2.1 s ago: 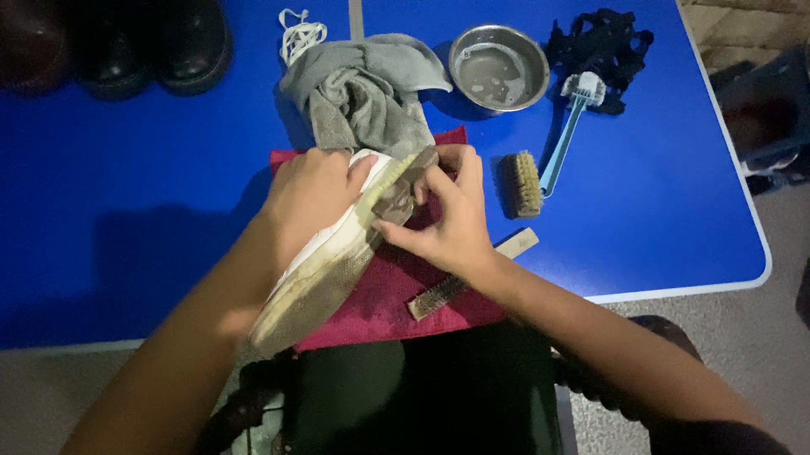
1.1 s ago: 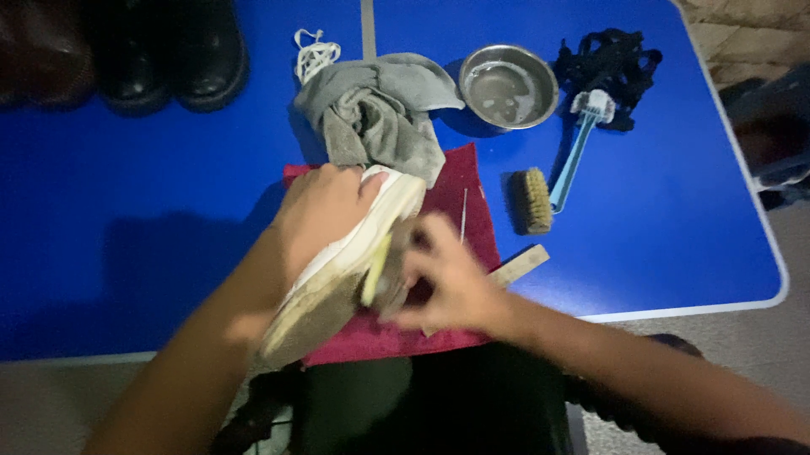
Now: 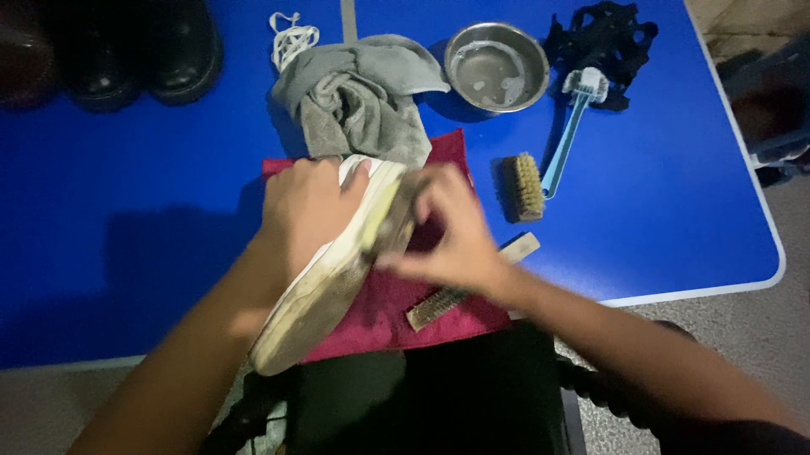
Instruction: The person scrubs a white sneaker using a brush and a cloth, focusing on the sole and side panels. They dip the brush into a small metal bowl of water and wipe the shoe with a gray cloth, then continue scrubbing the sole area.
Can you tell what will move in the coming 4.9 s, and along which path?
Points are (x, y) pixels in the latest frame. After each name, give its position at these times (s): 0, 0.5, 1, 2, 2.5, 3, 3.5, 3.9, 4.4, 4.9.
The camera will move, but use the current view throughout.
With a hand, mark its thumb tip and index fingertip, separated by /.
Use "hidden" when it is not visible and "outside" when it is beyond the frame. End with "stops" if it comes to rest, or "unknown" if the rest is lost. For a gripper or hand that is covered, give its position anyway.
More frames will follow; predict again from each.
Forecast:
white sneaker: (329, 268) (325, 266) (323, 265) (321, 267) (321, 266) (318, 262) (319, 264) (318, 263) (314, 262) (309, 260)
wooden block brush with yellow bristles: (390, 217) (388, 217) (383, 216) (392, 217) (393, 215) (379, 226) (380, 231) (379, 237) (370, 237) (387, 223)
right hand: (377, 263)/(426, 219) (385, 243)/(432, 201) (379, 239)/(428, 200) (366, 256)/(416, 222) (376, 262)/(411, 226) (365, 278)/(401, 234) (365, 279)/(398, 234) (351, 279)/(396, 246) (364, 283)/(399, 246) (373, 264)/(410, 232)

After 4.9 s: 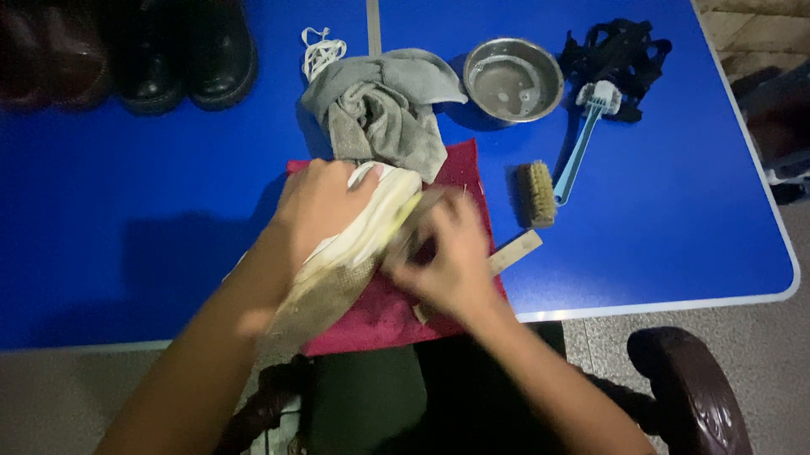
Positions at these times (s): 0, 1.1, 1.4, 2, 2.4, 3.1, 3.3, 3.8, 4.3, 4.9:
white sneaker: (334, 259) (336, 265) (338, 261) (341, 263) (341, 262) (332, 262) (329, 263) (331, 261) (334, 265) (357, 272)
wooden block brush with yellow bristles: (408, 227) (400, 221) (399, 231) (446, 243) (446, 243) (419, 222) (397, 246) (389, 258) (395, 255) (438, 208)
long wooden-handled wire brush: (489, 268) (489, 268) (489, 268) (467, 279) (508, 280) (518, 274) stops
left hand: (375, 171)/(352, 201) (375, 172)/(354, 199) (374, 170)/(351, 201) (378, 174)/(353, 201) (375, 173)/(353, 200) (373, 172)/(354, 204) (373, 172)/(351, 204) (372, 167)/(353, 202) (371, 170)/(352, 202) (398, 183)/(383, 216)
right hand: (394, 266)/(429, 236) (391, 239)/(442, 210) (393, 248)/(444, 216) (503, 270)/(472, 244) (549, 263)/(531, 259) (411, 265)/(430, 202) (403, 280)/(407, 225) (395, 294)/(399, 238) (409, 280)/(411, 235) (423, 250)/(462, 209)

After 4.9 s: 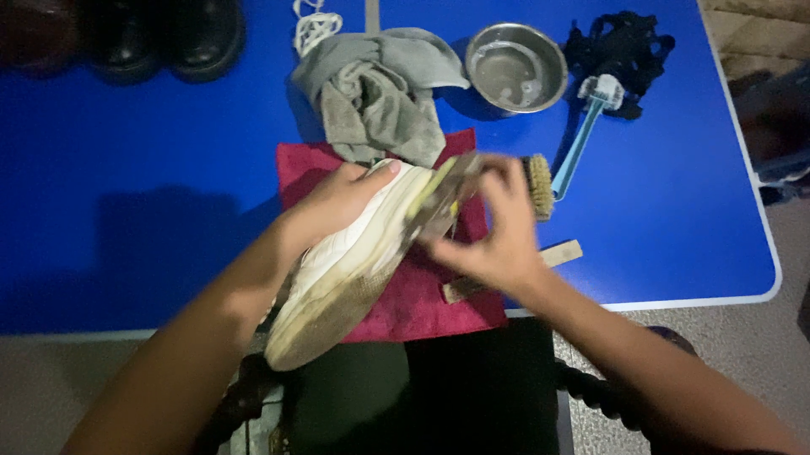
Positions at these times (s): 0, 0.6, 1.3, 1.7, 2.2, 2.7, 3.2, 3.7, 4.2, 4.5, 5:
white sneaker: (351, 263) (358, 268) (360, 268) (360, 274) (356, 265) (361, 275) (359, 272) stops
wooden block brush with yellow bristles: (440, 200) (394, 262) (439, 213) (406, 259) (418, 246) (418, 254) (405, 265) (404, 260) (403, 259) (417, 253) (413, 255)
left hand: (397, 171)/(380, 205) (407, 174)/(373, 202) (409, 177)/(374, 202) (412, 180)/(377, 205) (406, 176)/(378, 204) (408, 175)/(380, 205) (410, 177)/(378, 205) (406, 178)/(376, 205) (406, 174)/(377, 201) (403, 176)/(378, 205) (397, 173)/(375, 207)
right hand: (423, 244)/(465, 202) (397, 297)/(431, 250) (419, 274)/(447, 229) (403, 292)/(441, 257) (411, 296)/(442, 264) (414, 302)/(437, 262) (412, 309)/(425, 268) (407, 301)/(429, 260) (405, 302)/(428, 259) (411, 294)/(433, 251) (421, 291)/(441, 246)

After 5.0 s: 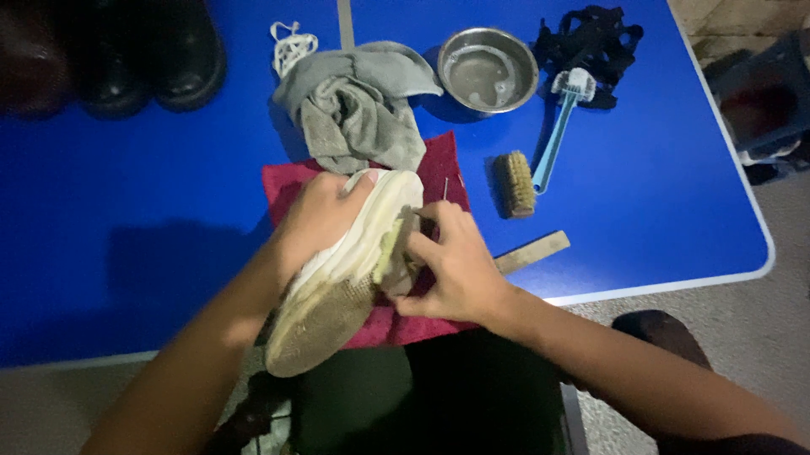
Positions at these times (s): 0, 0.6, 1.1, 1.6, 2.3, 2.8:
white sneaker: (342, 273) (335, 267) (335, 272) (335, 276) (325, 258) (307, 264)
wooden block brush with yellow bristles: (397, 254) (424, 175) (409, 207) (407, 215) (431, 178) (401, 209)
left hand: (373, 176)/(357, 211) (367, 174)/(350, 212) (368, 172)/(351, 212) (368, 175)/(352, 211) (345, 161)/(338, 203) (330, 162)/(320, 205)
right hand: (406, 288)/(420, 243) (421, 229)/(446, 184) (399, 251)/(429, 205) (394, 256)/(424, 211) (422, 219)/(450, 194) (497, 269)/(506, 252)

